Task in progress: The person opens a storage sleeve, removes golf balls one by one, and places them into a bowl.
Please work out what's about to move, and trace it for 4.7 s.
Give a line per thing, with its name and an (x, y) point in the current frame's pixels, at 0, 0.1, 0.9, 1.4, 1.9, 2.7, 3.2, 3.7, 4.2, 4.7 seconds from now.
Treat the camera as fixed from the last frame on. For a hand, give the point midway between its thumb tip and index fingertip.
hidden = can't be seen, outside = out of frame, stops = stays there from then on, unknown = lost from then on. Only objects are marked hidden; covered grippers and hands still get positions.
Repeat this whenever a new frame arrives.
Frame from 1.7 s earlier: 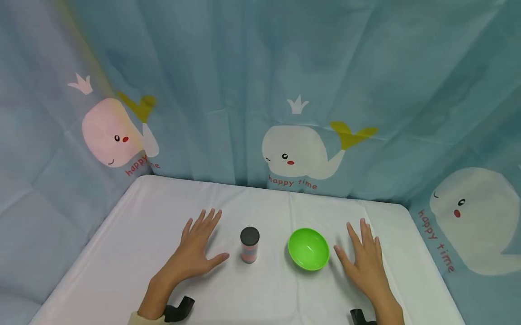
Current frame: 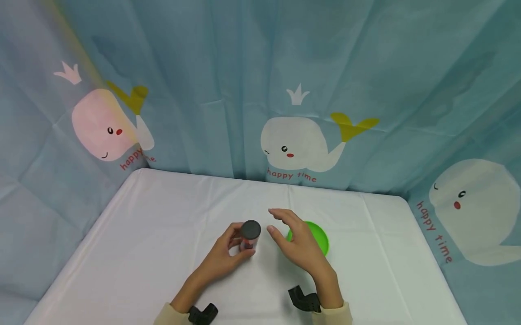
clear plastic storage sleeve: (249, 242) (249, 242) (248, 234) (247, 231) (242, 233) (242, 233) (239, 234) stops
black round cap: (251, 229) (253, 229) (267, 232) (269, 231) (265, 234) (266, 233) (262, 235) stops
left hand: (247, 241) (247, 241) (247, 238) (247, 233) (243, 236) (242, 236) (239, 238) stops
right hand: (262, 222) (261, 223) (253, 235) (259, 233) (257, 236) (257, 235) (254, 239) stops

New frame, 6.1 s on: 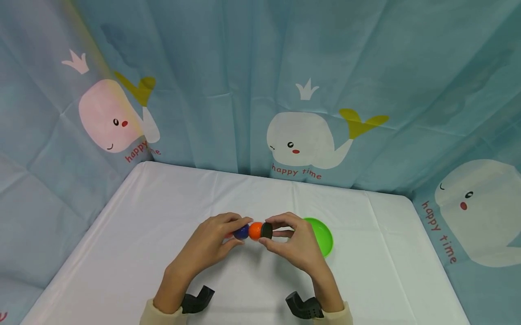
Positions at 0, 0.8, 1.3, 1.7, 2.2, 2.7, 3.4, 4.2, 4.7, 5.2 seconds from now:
clear plastic storage sleeve: (243, 231) (241, 230) (238, 225) stops
black round cap: (267, 231) (268, 227) (270, 224) (261, 232) (264, 234) (266, 241) stops
orange golf ball: (256, 231) (255, 229) (250, 223) (249, 220) (250, 222) (247, 221) (248, 222) (243, 221) (247, 223) (249, 224)
blue golf ball: (241, 231) (239, 230) (235, 226) stops
left hand: (241, 236) (240, 234) (235, 229) stops

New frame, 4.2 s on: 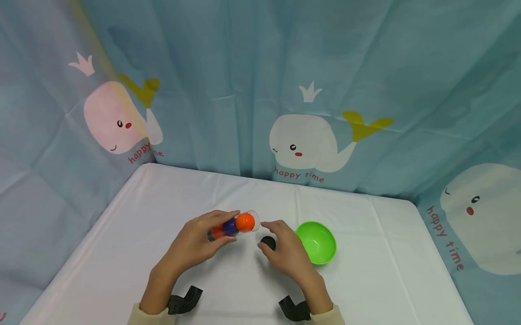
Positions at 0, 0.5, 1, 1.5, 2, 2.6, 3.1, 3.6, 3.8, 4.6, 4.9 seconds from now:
orange golf ball: (245, 223) (252, 227) (255, 229) (257, 231) (258, 232) (263, 236) (271, 234) (283, 236) (300, 234) (319, 230) (320, 232)
blue golf ball: (230, 227) (233, 227) (234, 227) (234, 225) (236, 221) (244, 223) (236, 223) stops
orange golf ball: (217, 231) (218, 231) (218, 229) (219, 223) (219, 217) (224, 219) (221, 223) stops
right hand: (254, 237) (259, 228) (257, 228) (256, 228) (257, 226) (258, 225) (267, 223) (281, 225) (292, 225) (307, 227) (307, 228)

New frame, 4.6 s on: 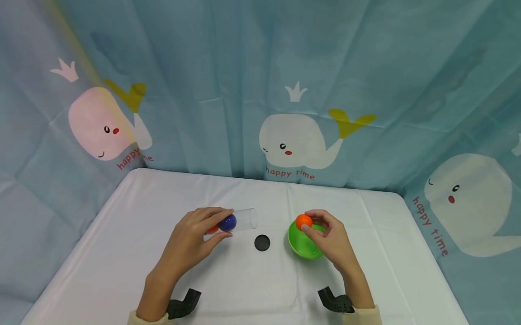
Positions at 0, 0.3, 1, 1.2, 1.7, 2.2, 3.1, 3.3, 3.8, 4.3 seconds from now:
clear plastic storage sleeve: (230, 221) (231, 221) (230, 221) (230, 221) (231, 221) (233, 224) (242, 228) stops
orange golf ball: (304, 222) (305, 224) (306, 228) (309, 237) stops
blue golf ball: (228, 222) (227, 222) (227, 222) (227, 222) (229, 222) (231, 225) (239, 228) stops
orange golf ball: (212, 227) (212, 227) (213, 227) (212, 227) (213, 229) (216, 230) (224, 222) stops
left hand: (225, 227) (225, 227) (225, 226) (225, 226) (227, 227) (229, 229) (237, 234) stops
right hand: (299, 223) (299, 224) (299, 230) (300, 228) (297, 224) (288, 224) (264, 233) stops

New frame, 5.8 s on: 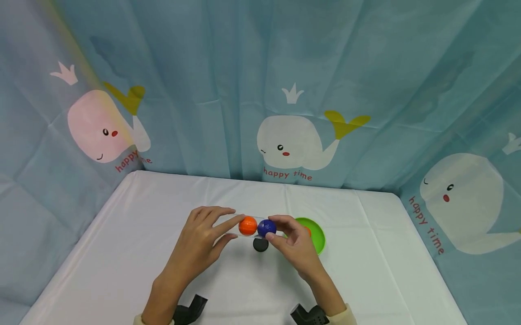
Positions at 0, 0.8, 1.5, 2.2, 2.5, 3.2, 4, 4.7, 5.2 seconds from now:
clear plastic storage sleeve: (236, 225) (234, 224) (236, 224) (237, 224) (236, 224) (237, 224) (239, 225) (243, 228) (249, 231)
blue golf ball: (267, 228) (278, 225) (310, 221) (309, 226) (307, 227) (304, 244) stops
orange golf ball: (247, 226) (218, 220) (219, 220) (220, 220) (220, 220) (220, 220) (222, 220) (226, 223) (230, 226)
left hand: (234, 230) (232, 227) (234, 227) (234, 228) (234, 228) (234, 228) (235, 229) (240, 232) (246, 236)
right hand: (262, 229) (273, 226) (303, 225) (300, 229) (297, 232) (295, 231) (299, 228) (291, 230) (276, 236)

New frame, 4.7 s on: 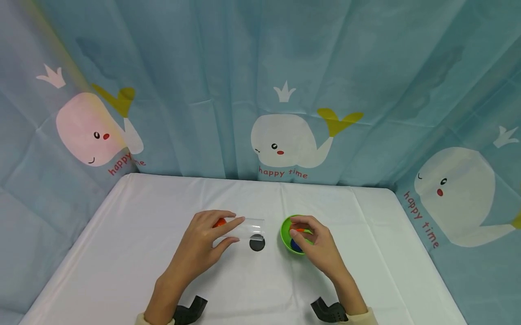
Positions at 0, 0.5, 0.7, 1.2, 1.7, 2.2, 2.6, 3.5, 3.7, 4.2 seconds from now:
orange golf ball: (220, 224) (225, 227) (226, 227) (226, 228) (228, 228) (255, 234) (271, 236) (283, 228) (288, 226) (293, 225)
right hand: (286, 229) (271, 235) (266, 236) (264, 234) (263, 236) (263, 236) (264, 235) (278, 229) (283, 227) (286, 226)

